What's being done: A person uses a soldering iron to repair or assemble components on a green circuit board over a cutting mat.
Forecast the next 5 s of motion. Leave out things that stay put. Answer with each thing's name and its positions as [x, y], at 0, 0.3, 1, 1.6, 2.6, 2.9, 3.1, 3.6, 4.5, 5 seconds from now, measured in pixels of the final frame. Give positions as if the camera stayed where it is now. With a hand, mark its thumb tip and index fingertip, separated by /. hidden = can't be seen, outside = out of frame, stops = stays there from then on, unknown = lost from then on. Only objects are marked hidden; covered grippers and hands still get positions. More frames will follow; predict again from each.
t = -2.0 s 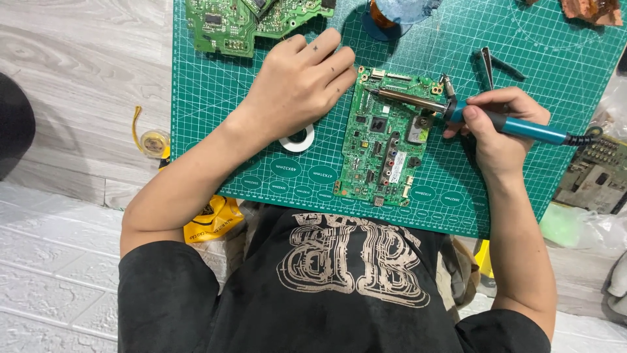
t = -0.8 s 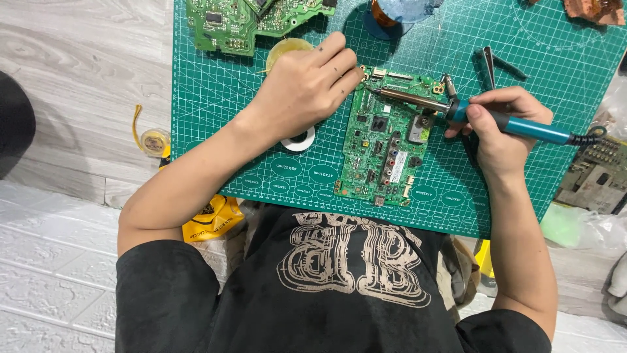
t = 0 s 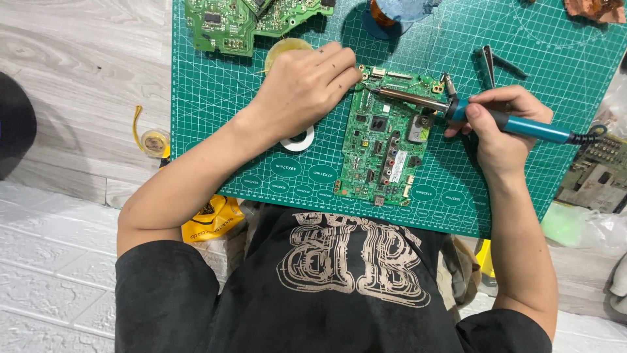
left hand: [343, 59]/[348, 74] [344, 58]/[347, 75] [348, 61]/[345, 77] [349, 60]/[346, 76] [347, 64]/[349, 76] [348, 64]/[348, 76] [346, 57]/[349, 73] [351, 61]/[348, 70] stops

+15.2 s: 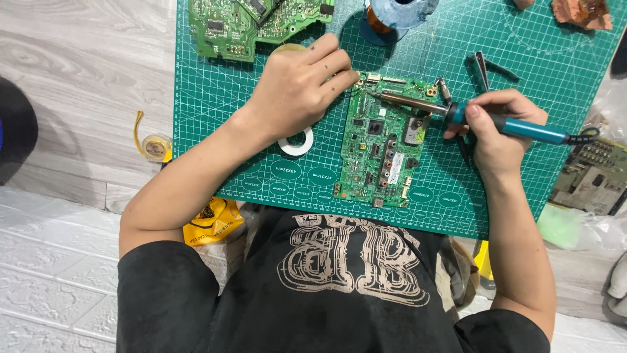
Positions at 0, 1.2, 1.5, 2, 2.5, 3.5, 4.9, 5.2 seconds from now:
left hand: [344, 58]/[347, 73] [347, 75]/[350, 82] [347, 74]/[351, 82] [351, 70]/[356, 75] [349, 75]/[355, 80] stops

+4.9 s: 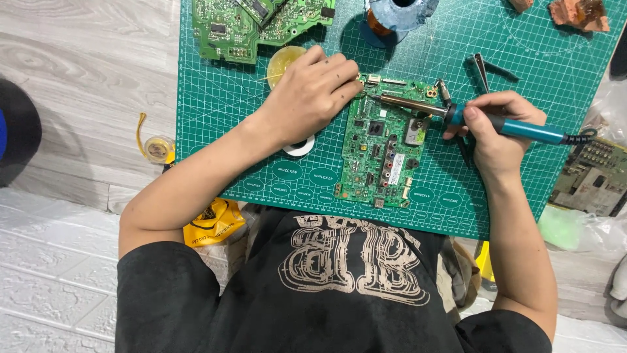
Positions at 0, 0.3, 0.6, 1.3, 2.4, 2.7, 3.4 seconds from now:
teal soldering iron: [468, 118] [468, 118] [468, 118] [469, 117] [469, 118] [470, 118] [485, 115]
thin solder wire: [365, 93] [366, 93] [365, 93] [365, 93] [366, 94] [366, 94] [375, 81]
right hand: [466, 104]/[468, 105] [467, 105]/[467, 106] [467, 105]/[467, 106] [467, 103]/[468, 106] [468, 104]/[468, 106] [469, 104]/[469, 107] [489, 103]/[485, 107]

